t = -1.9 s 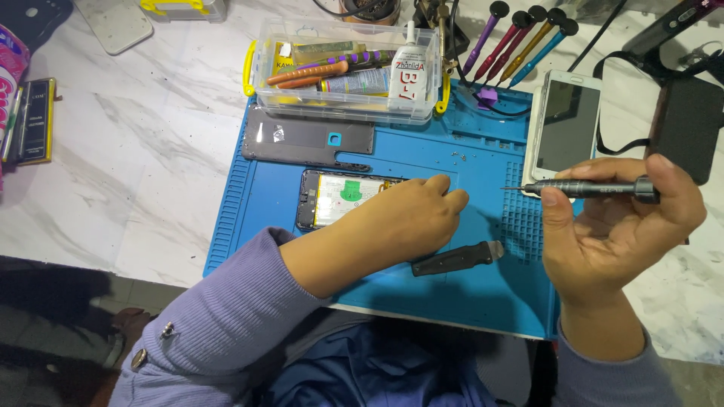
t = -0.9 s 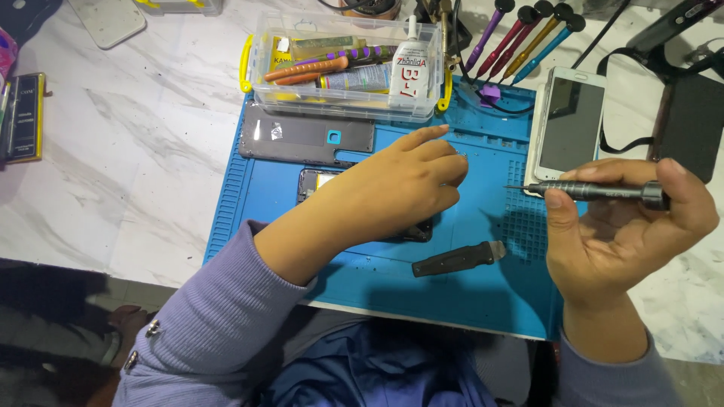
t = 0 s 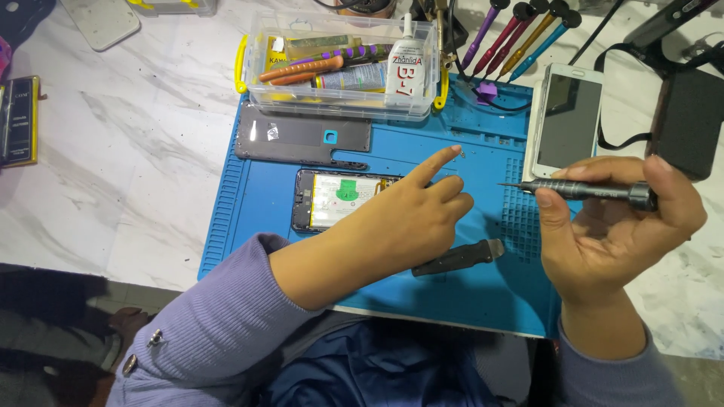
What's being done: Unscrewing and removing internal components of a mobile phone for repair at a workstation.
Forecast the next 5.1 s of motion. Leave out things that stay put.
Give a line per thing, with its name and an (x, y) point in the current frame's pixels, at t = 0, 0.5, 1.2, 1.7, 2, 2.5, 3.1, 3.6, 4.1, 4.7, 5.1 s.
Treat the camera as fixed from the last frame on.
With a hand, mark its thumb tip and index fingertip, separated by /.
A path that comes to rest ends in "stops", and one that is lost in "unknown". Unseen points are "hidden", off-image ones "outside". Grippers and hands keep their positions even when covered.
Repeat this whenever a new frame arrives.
dark metal precision screwdriver: (586, 191) (582, 191) (584, 192) (587, 193) (574, 200) (562, 203) (465, 215) (473, 200) (469, 201) (450, 209) (452, 208)
opened phone with exposed battery: (360, 203) (360, 203) (360, 205) (361, 208) (361, 208) (360, 209) (361, 210) (366, 219) stops
left hand: (440, 209)/(423, 240) (441, 212)/(433, 232) (437, 194)/(424, 223) (424, 160)/(427, 190) (419, 184)/(419, 209) (405, 156)/(401, 168) (406, 192)/(417, 158) (396, 229)/(431, 175) (385, 253)/(457, 170) (387, 255)/(459, 169) (426, 208)/(463, 180)
right hand: (546, 185)/(642, 163) (545, 187)/(642, 166) (548, 186)/(648, 166) (551, 188)/(652, 167) (535, 199)/(635, 178) (521, 201)/(620, 181) (436, 224)/(466, 190) (447, 207)/(490, 165) (443, 209)/(477, 173) (447, 221)/(447, 194) (452, 216)/(454, 189)

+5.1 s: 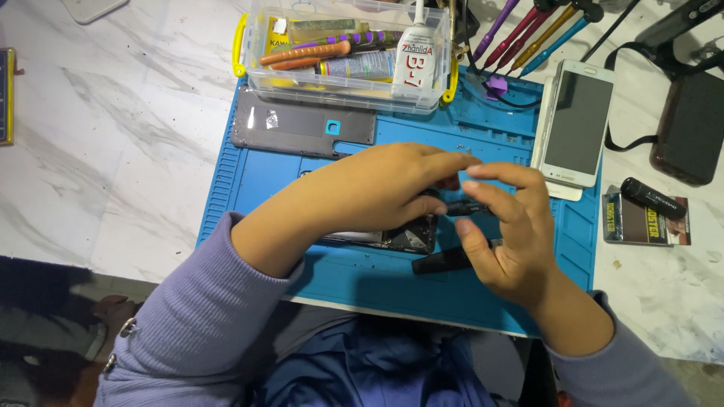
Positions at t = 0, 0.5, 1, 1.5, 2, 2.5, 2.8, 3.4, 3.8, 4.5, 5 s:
dark metal precision screwdriver: (464, 208) (471, 206) (472, 209) (470, 207) (465, 211) (475, 204) (469, 207) (483, 200) (483, 201) (480, 201) (487, 186)
left hand: (436, 207)/(477, 179) (459, 225)/(484, 198) (459, 226)/(474, 205) (452, 224)/(503, 172) (459, 227)/(502, 173) (451, 233)/(493, 172) (468, 222)/(505, 169) (456, 218)/(506, 168) (453, 189)/(492, 161) (462, 209)/(515, 154) (462, 208)/(505, 164)
right hand: (463, 216)/(469, 188) (473, 220)/(466, 180) (476, 209)/(466, 189) (476, 209)/(472, 188) (466, 211)/(466, 195) (472, 208)/(473, 186) (466, 211)/(465, 193) (472, 201)/(474, 184) (471, 205)/(475, 184) (465, 208)/(473, 180) (613, 173)/(668, 106)

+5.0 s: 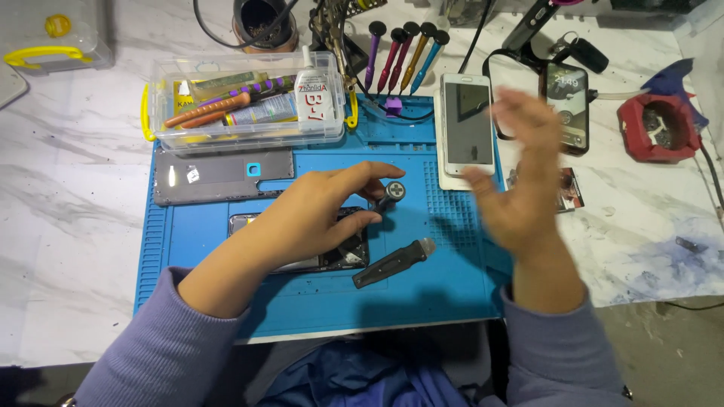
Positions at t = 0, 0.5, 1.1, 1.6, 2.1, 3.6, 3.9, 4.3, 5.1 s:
dark metal precision screwdriver: (389, 197) (387, 195) (365, 177) (362, 202) (373, 199) (363, 205) (369, 206) (369, 205) (364, 200)
left hand: (374, 220)/(398, 175) (378, 216)/(407, 174) (373, 213)/(407, 172) (352, 201)/(391, 168) (370, 211)/(401, 176) (370, 220)/(395, 183) (363, 218)/(405, 185) (368, 215)/(402, 182) (372, 211)/(388, 172)
right hand: (468, 168)/(494, 108) (575, 144)/(606, 85) (582, 107)/(599, 96) (561, 104)/(600, 90) (569, 110)/(606, 92) (600, 87)/(580, 79) (610, 98)/(592, 92) (583, 118)/(603, 94) (607, 79)/(585, 75)

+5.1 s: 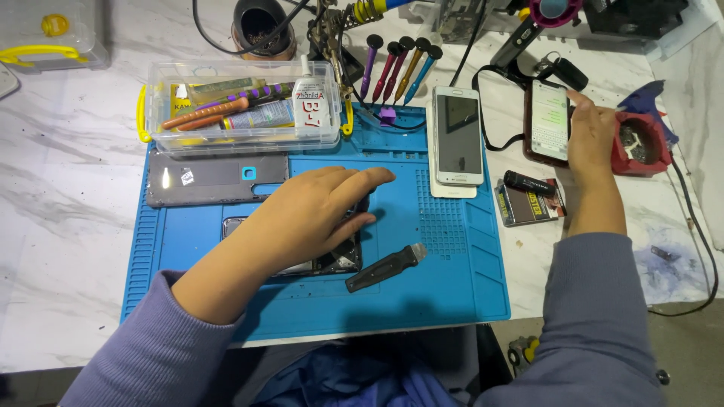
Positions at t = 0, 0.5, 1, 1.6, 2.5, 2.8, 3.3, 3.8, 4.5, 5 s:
right hand: (589, 98)/(569, 93) (566, 78)/(538, 84) (643, 92)/(585, 92) (588, 99)/(559, 106) (554, 151)/(582, 108) (551, 154)/(584, 106) (551, 145)/(584, 105) (567, 125)/(591, 103) (540, 144)/(584, 103) (559, 139)/(588, 105)

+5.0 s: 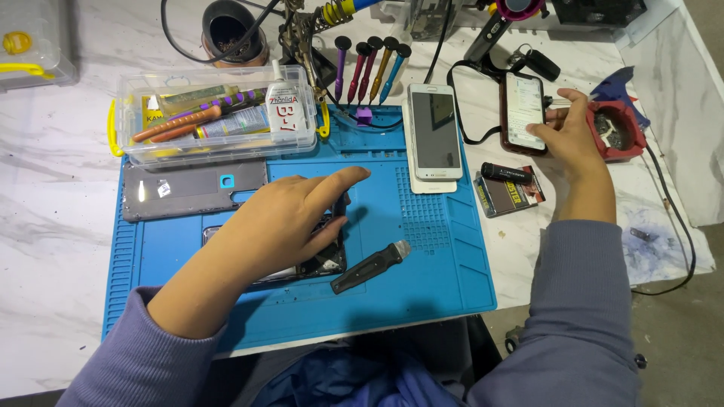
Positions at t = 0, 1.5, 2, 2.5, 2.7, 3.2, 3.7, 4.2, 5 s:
left hand: (340, 222)/(361, 175) (340, 221)/(361, 173) (340, 220)/(361, 173) (340, 221)/(360, 175) (342, 220)/(360, 173) (340, 221)/(361, 174) (340, 220)/(361, 174) (337, 223)/(363, 175) (347, 219)/(370, 195)
right hand: (532, 129)/(558, 94) (550, 124)/(576, 98) (540, 131)/(576, 92) (552, 120)/(578, 91) (546, 121)/(576, 93) (540, 123)/(572, 91) (514, 137)/(564, 79) (532, 121)/(570, 86) (528, 127)/(572, 85)

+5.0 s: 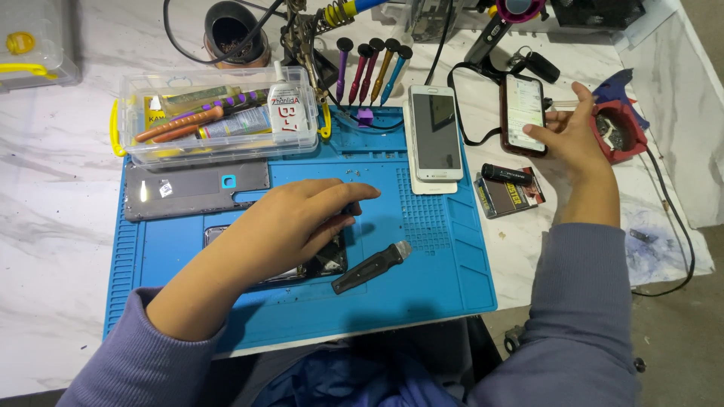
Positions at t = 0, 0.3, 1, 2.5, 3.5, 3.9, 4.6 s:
left hand: (349, 219)/(372, 196) (348, 219)/(372, 192) (347, 220)/(373, 191) (340, 223)/(373, 182) (333, 221)/(371, 179) stops
right hand: (529, 129)/(571, 87) (518, 133)/(561, 84) (525, 134)/(569, 86) (533, 121)/(570, 88) (536, 133)/(571, 93) (548, 123)/(573, 95) (551, 116)/(578, 94)

